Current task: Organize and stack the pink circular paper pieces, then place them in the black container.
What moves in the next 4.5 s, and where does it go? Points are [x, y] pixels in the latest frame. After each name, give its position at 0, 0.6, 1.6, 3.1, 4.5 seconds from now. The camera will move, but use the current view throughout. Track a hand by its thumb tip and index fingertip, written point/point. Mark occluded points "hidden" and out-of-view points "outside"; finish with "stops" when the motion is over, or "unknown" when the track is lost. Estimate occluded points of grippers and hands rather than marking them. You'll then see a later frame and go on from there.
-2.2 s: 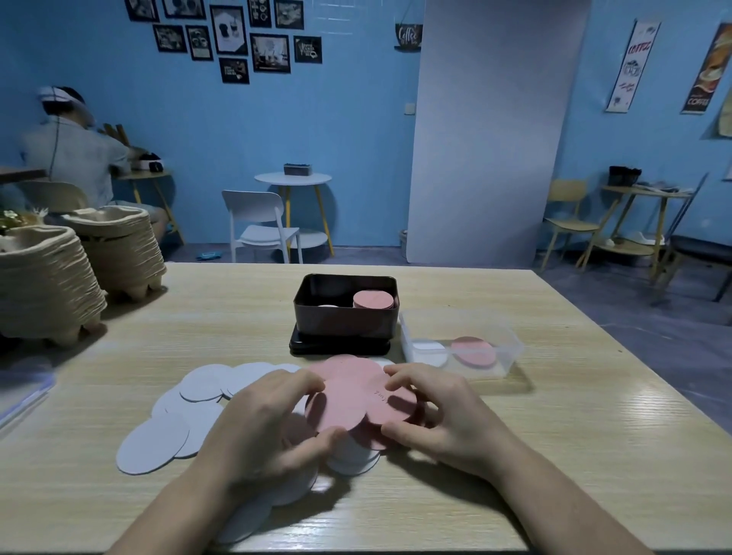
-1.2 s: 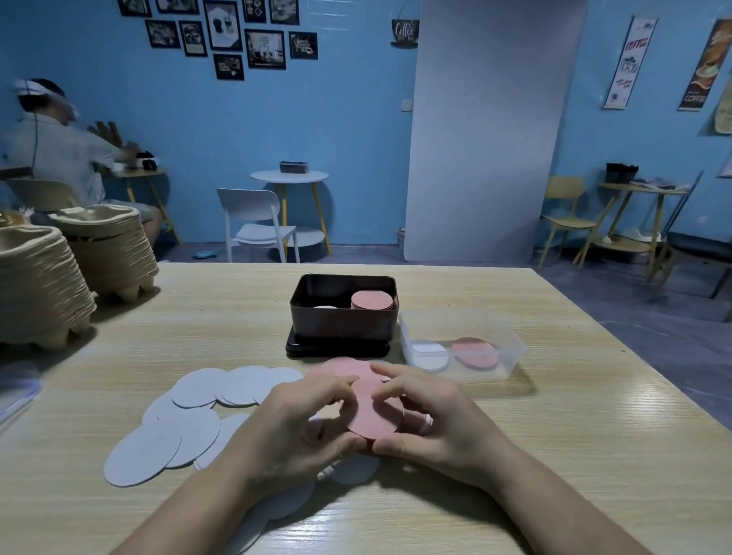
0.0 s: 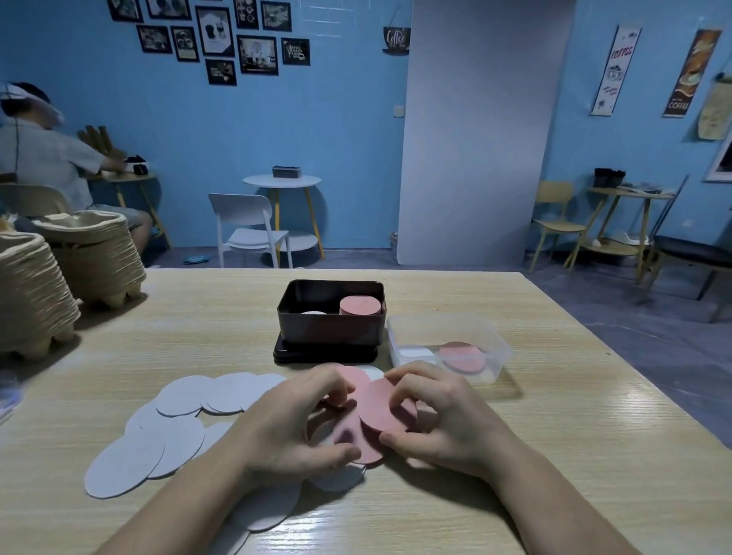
stack of pink paper circles: [387, 406] [387, 404] [360, 404] [408, 406] [377, 400]
left hand: [356, 447]/[342, 404] [332, 435]/[309, 405] [351, 426]/[340, 400] [365, 427]/[360, 403] [362, 424]/[353, 388]
right hand: [381, 436]/[396, 412] [380, 432]/[398, 407] [362, 442]/[368, 407] [408, 434]/[415, 406] [385, 433]/[396, 410]

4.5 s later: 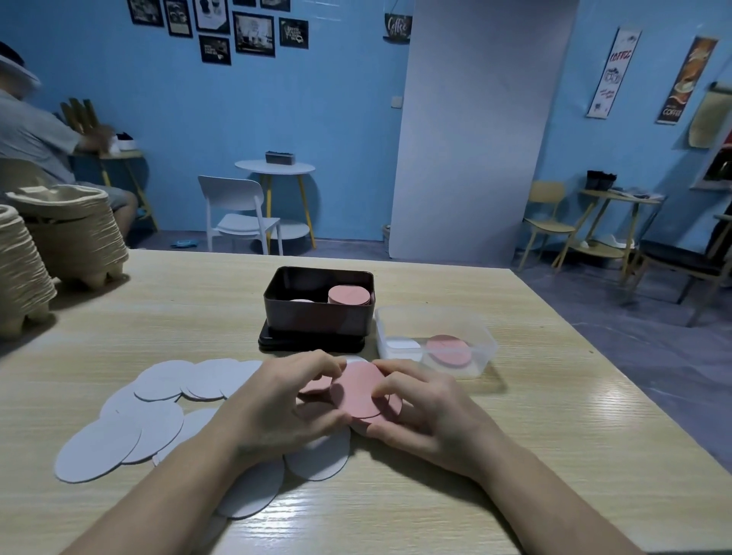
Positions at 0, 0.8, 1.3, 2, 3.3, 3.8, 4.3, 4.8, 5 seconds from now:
stack of pink paper circles: [363, 390] [360, 402] [344, 381] [344, 280] [339, 289] stops
stack of pink paper circles: hidden hidden [302, 379] [308, 370] [309, 371] [318, 365] [316, 361] [300, 360] [298, 357]
left hand: [346, 414]/[338, 378] [350, 418]/[341, 393] [333, 396]/[333, 363] [285, 361]/[282, 355] [280, 368]/[283, 356] [303, 387]/[305, 353] [263, 376]/[266, 343] [283, 380]/[285, 349] [286, 379]/[289, 345]
right hand: [369, 423]/[381, 401] [356, 432]/[368, 399] [344, 406]/[343, 365] [334, 292]/[356, 282] [297, 398]/[314, 363] [315, 383]/[326, 360] [314, 380]/[327, 359] [304, 380]/[308, 346] [303, 378]/[305, 338]

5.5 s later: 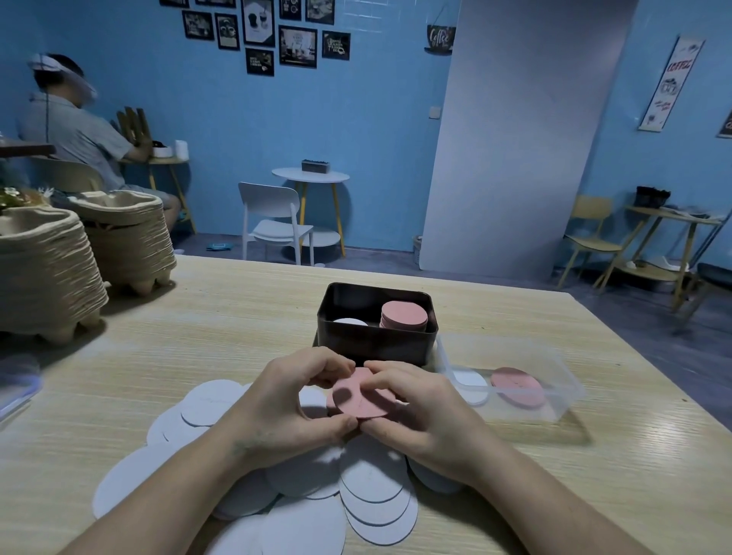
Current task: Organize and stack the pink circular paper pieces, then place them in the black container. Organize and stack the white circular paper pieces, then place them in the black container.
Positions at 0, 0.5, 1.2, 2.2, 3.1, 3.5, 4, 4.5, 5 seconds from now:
stack of pink paper circles: [363, 394] [369, 402] [384, 396] [361, 393] [359, 406] [355, 404] [392, 312] [402, 311] [390, 309]
left hand: [353, 416]/[352, 379] [357, 421]/[351, 399] [367, 423]/[341, 387] [360, 411]/[350, 377] [349, 432]/[357, 387] [348, 428]/[351, 391] [314, 371]/[318, 340] [231, 380]/[237, 365] [225, 394]/[232, 381]
right hand: [364, 418]/[361, 387] [364, 432]/[366, 395] [370, 416]/[381, 386] [358, 423]/[378, 406] [355, 443]/[373, 406] [355, 430]/[370, 409] [390, 332]/[408, 327] [389, 320]/[412, 314] [369, 302]/[378, 306]

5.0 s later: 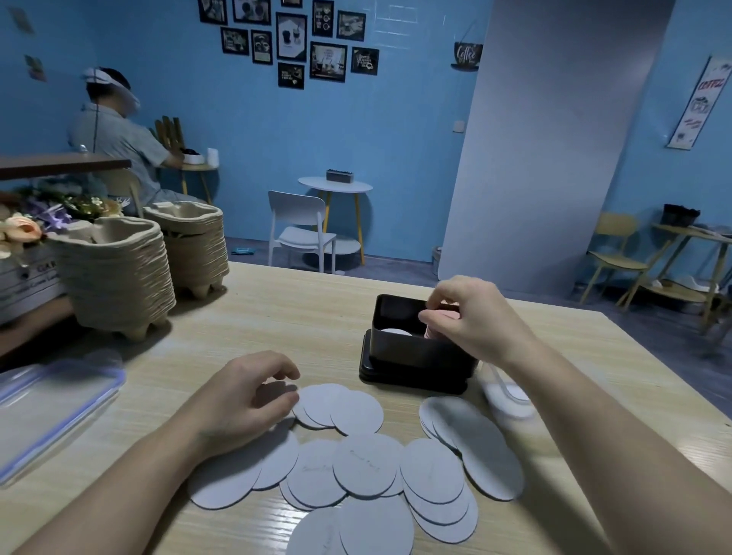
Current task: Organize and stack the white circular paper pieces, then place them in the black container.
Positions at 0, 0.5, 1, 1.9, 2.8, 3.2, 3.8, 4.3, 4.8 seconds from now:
stack of white paper circles: [357, 412] [357, 412] [355, 416] [340, 395] [344, 391] [344, 396] [352, 390] [354, 395] [339, 389]
left hand: [295, 395]/[298, 384] [266, 412]/[289, 386] [319, 421]/[337, 372] [333, 412]/[333, 370] [336, 412]/[326, 391] [334, 419]/[327, 397] [314, 423]/[317, 374] [317, 399]/[310, 370] [335, 413]/[330, 366]
right hand: [423, 316]/[433, 320] [342, 411]/[350, 403] [369, 436]/[352, 399] [349, 416]/[354, 363] [348, 413]/[352, 384] [340, 420]/[348, 390] [350, 414]/[356, 389] [348, 417]/[351, 381] [339, 411]/[346, 393]

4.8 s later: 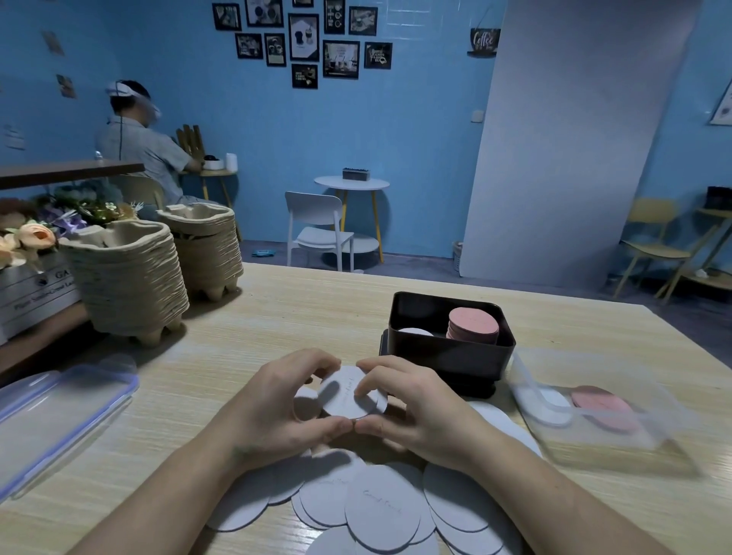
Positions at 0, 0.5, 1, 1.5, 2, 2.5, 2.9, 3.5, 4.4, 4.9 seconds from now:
left hand: [350, 421]/[343, 370] [346, 413]/[345, 378] [338, 423]/[339, 379] [304, 419]/[311, 370] [343, 413]/[335, 373] [340, 409]/[340, 371] [344, 415]/[345, 377] [346, 423]/[347, 377] [258, 434]/[295, 397] [292, 428]/[311, 385]
right hand: [354, 419]/[361, 398] [356, 421]/[363, 391] [355, 425]/[360, 395] [363, 425]/[367, 392] [357, 426]/[349, 385] [362, 417]/[370, 399] [357, 421]/[364, 389] [355, 429]/[357, 391] [359, 437]/[354, 391] [363, 435]/[360, 390]

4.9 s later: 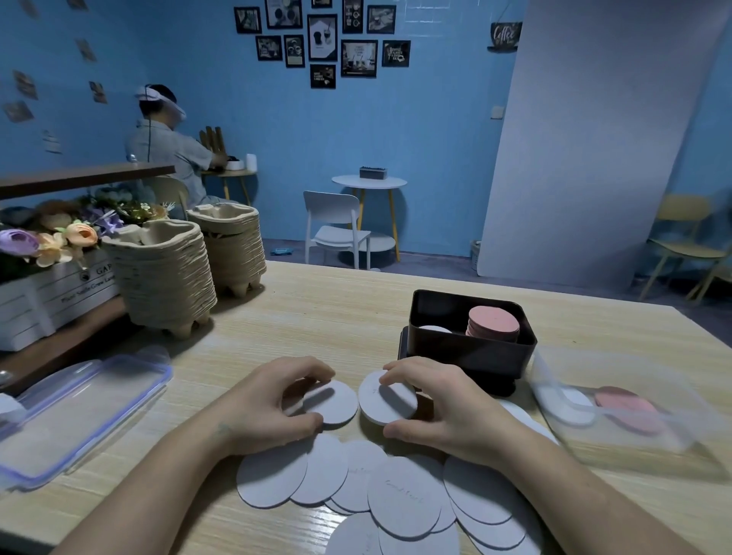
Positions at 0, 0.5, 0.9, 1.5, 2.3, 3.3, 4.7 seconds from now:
stack of white paper circles: [387, 397] [384, 397] [377, 395] [377, 396] [379, 405] [436, 334] [424, 325]
left hand: [316, 418]/[334, 378] [351, 402]/[351, 371] [370, 415]/[362, 393] [373, 417]/[363, 394] [374, 430]/[367, 405] [385, 370]/[384, 349] [306, 377]/[309, 374]
right hand: [385, 427]/[381, 385] [384, 429]/[383, 376] [374, 428]/[374, 384] [374, 429]/[385, 395] [376, 436]/[392, 411] [432, 358]/[447, 334] [411, 309]/[420, 314]

